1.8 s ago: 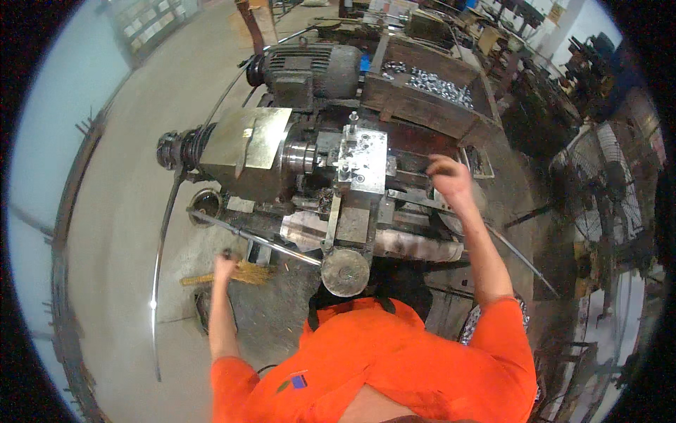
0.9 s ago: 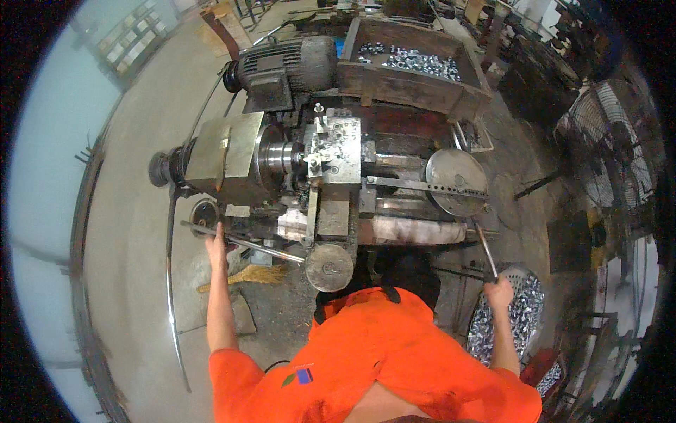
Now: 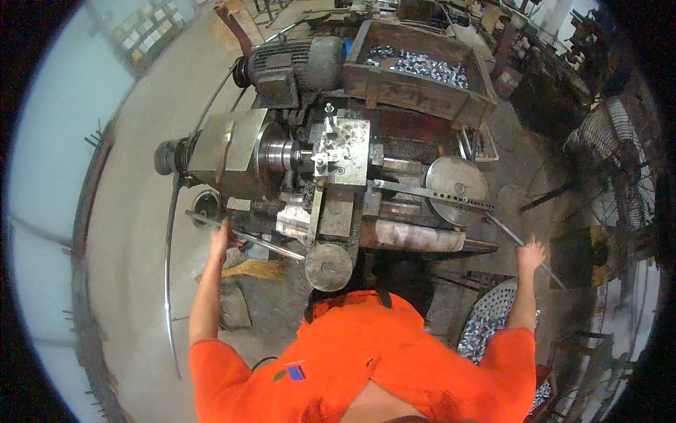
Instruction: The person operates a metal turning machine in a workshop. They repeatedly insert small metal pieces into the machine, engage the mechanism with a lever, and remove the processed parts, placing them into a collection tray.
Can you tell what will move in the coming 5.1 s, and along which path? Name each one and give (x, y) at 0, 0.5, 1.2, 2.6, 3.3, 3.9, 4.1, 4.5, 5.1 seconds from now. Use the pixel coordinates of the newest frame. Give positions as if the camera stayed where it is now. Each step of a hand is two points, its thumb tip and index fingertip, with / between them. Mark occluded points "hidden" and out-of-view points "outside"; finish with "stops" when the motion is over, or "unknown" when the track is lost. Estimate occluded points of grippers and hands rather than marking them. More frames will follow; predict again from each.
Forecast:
long curved steel clamp lever: (169, 243) (169, 243) (169, 243) (191, 248) (186, 243) (170, 237) (165, 239) (168, 240) (165, 245)
small shiny metal piece: (305, 157) (305, 157) (305, 157) (307, 155) (408, 64) hidden hidden hidden hidden
left hand: (225, 219)/(232, 229) (256, 248)/(247, 249) (234, 248)/(228, 242) (195, 276)/(191, 284) (197, 254)/(196, 255) (184, 250)/(184, 249) (177, 252)/(181, 252) (178, 251)/(182, 252) (182, 259)/(179, 253)
right hand: (520, 250)/(531, 239) (479, 270)/(486, 257) (422, 183)/(415, 169) (309, 165)/(309, 161) (411, 98)/(406, 72) (517, 312)/(518, 311) (498, 316)/(503, 316) (494, 318)/(498, 318) (494, 313)/(494, 314)

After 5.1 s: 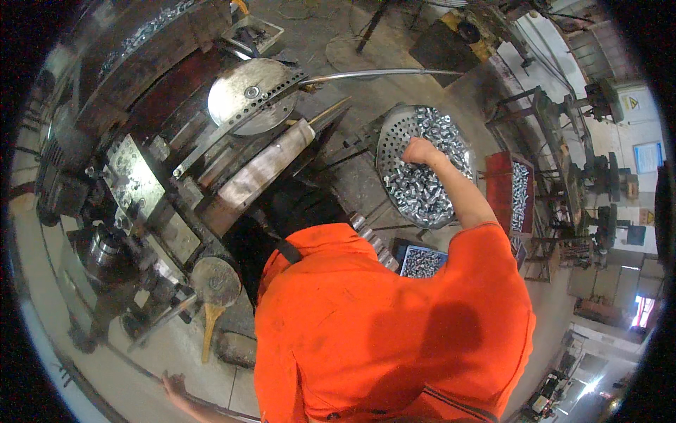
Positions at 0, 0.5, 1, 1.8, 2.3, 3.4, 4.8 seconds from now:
steel feed lever with large disc: (380, 73) (380, 73) (380, 73) (380, 73) (380, 73) (380, 73) (360, 117)
small shiny metal piece: hidden hidden (397, 162) (303, 130) (111, 215) (120, 206) (122, 216)
left hand: (168, 372)/(163, 369) (160, 368)/(162, 365) (159, 370)/(160, 366) (168, 370)/(167, 369) (207, 383)/(204, 389) (189, 412)/(188, 414) (142, 320)/(151, 318)
right hand: (410, 153)/(411, 154) (412, 158)/(413, 154) (397, 159)/(400, 160) (324, 131)/(312, 135) (124, 214)/(119, 218) (110, 215)/(117, 209) (385, 135)/(390, 128)

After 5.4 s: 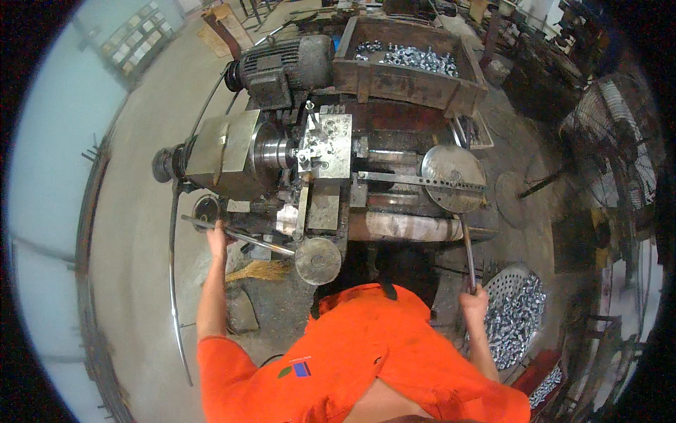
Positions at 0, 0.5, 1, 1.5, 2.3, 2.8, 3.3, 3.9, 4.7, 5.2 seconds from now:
long curved steel clamp lever: (171, 252) (171, 252) (171, 252) (171, 252) (169, 254) (189, 246) (187, 240) (179, 236) (187, 244) (189, 256)
steel feed lever with large disc: (470, 259) (528, 237) stops
small shiny metal piece: (293, 153) (293, 153) (293, 153) (293, 153) (290, 151) (287, 151) (352, 57) hidden hidden hidden
small shiny metal piece: hidden hidden hidden hidden hidden hidden hidden hidden (517, 292) (347, 153)
left hand: (219, 218)/(225, 225) (220, 219)/(228, 227) (259, 249)/(250, 250) (260, 254)/(252, 249) (175, 279)/(169, 287) (199, 285)/(194, 293) (199, 260)/(199, 261) (189, 250)/(192, 249) (195, 252)/(197, 255) (202, 276)/(194, 274)
right hand: (465, 293)/(471, 288) (519, 238)/(530, 231) (465, 264)/(470, 251) (450, 198)/(443, 183) (288, 160)/(294, 154) (287, 164)/(292, 157) (349, 99)/(343, 76) (532, 276)/(535, 276) (508, 297)/(512, 291) (355, 180)/(338, 169)

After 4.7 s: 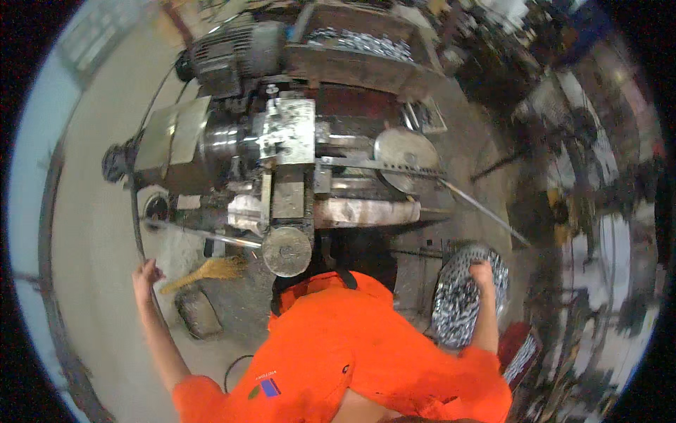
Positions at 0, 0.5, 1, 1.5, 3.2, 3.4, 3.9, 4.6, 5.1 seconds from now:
long curved steel clamp lever: (140, 252) (145, 264) (146, 269) (116, 269) (123, 258) stops
steel feed lever with large disc: (488, 211) (488, 211) (488, 211) (488, 211) (434, 239) (433, 238) (483, 208) stops
small shiny metal piece: (476, 263) (305, 137) (252, 135) (257, 133) (248, 142) stops
left hand: (150, 260)/(152, 263) (161, 285)/(152, 285) (170, 312)/(164, 317) (117, 307)/(113, 306) (170, 218)/(174, 224) (168, 217)/(175, 227) (170, 218)/(179, 228) (220, 246)/(211, 246) (186, 253)/(181, 251)
right hand: (469, 268)/(472, 262) (319, 164)/(300, 153) (246, 143)/(249, 140) (244, 137)/(248, 137) (432, 269)/(435, 268) (429, 271)/(436, 260) (476, 214)/(490, 198) (406, 250)/(407, 240) (367, 167)/(362, 150)

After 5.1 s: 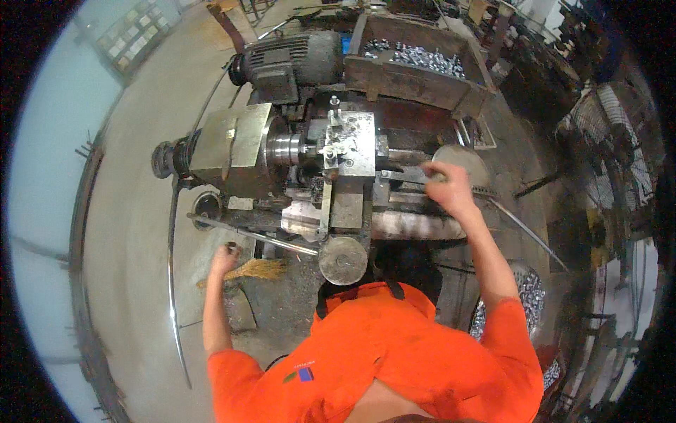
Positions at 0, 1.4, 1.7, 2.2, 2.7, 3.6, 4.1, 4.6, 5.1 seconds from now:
long curved steel clamp lever: (171, 249) (195, 252) (195, 228) (177, 250) (193, 239) (197, 230) (198, 239) (200, 254) (174, 257)
small shiny metal piece: (311, 149) (342, 112) (409, 61) hidden hidden hidden hidden hidden hidden
small shiny metal piece: hidden hidden hidden hidden hidden (503, 288) (421, 167) (314, 144) (314, 143)
left hand: (238, 247)/(233, 245) (209, 278)/(205, 278) (206, 260)/(205, 262) (191, 262)/(193, 260) (207, 261)/(206, 262) (208, 256)/(209, 257) (211, 263)/(204, 264) (219, 298)/(208, 298) (172, 296)/(169, 298)
right hand: (431, 185)/(426, 168) (349, 122)/(353, 115) (403, 103)/(397, 76) (532, 284)/(535, 286) (497, 292)/(503, 291) (498, 290)/(504, 290) (439, 193)/(425, 181) (318, 155)/(317, 151) (311, 150)/(321, 145)

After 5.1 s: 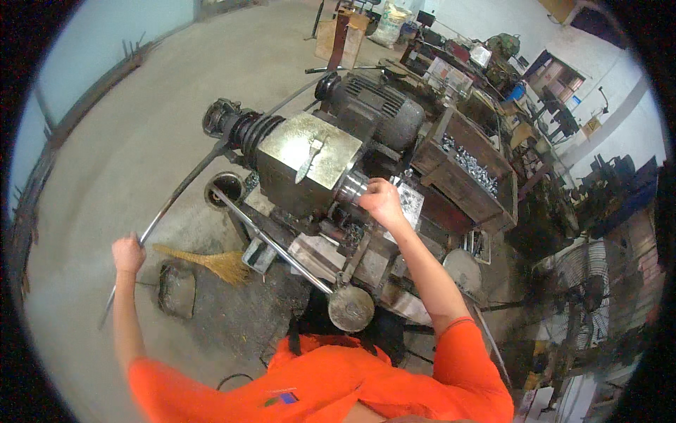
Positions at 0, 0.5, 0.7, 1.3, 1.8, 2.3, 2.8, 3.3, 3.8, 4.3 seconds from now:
steel feed lever with large disc: (495, 349) (495, 349) (495, 349) (476, 349) (445, 347) (460, 346) (495, 341) stops
left hand: (139, 249)/(136, 249) (201, 228)/(195, 221) (246, 259)/(241, 253) (230, 205)/(228, 213) (242, 204)/(241, 213) (239, 207)/(237, 218) (244, 241)/(235, 236) (256, 255)/(251, 251) (219, 224)/(221, 228) (181, 231)/(187, 233)
right hand: (362, 198)/(369, 198) (422, 239)/(422, 231) (459, 287)/(460, 280) (472, 358)/(477, 359) (430, 374)/(433, 374) (457, 367)/(467, 361) (456, 342)/(475, 331) (432, 345)/(435, 337) (412, 326)/(398, 311) (338, 412)/(288, 417)

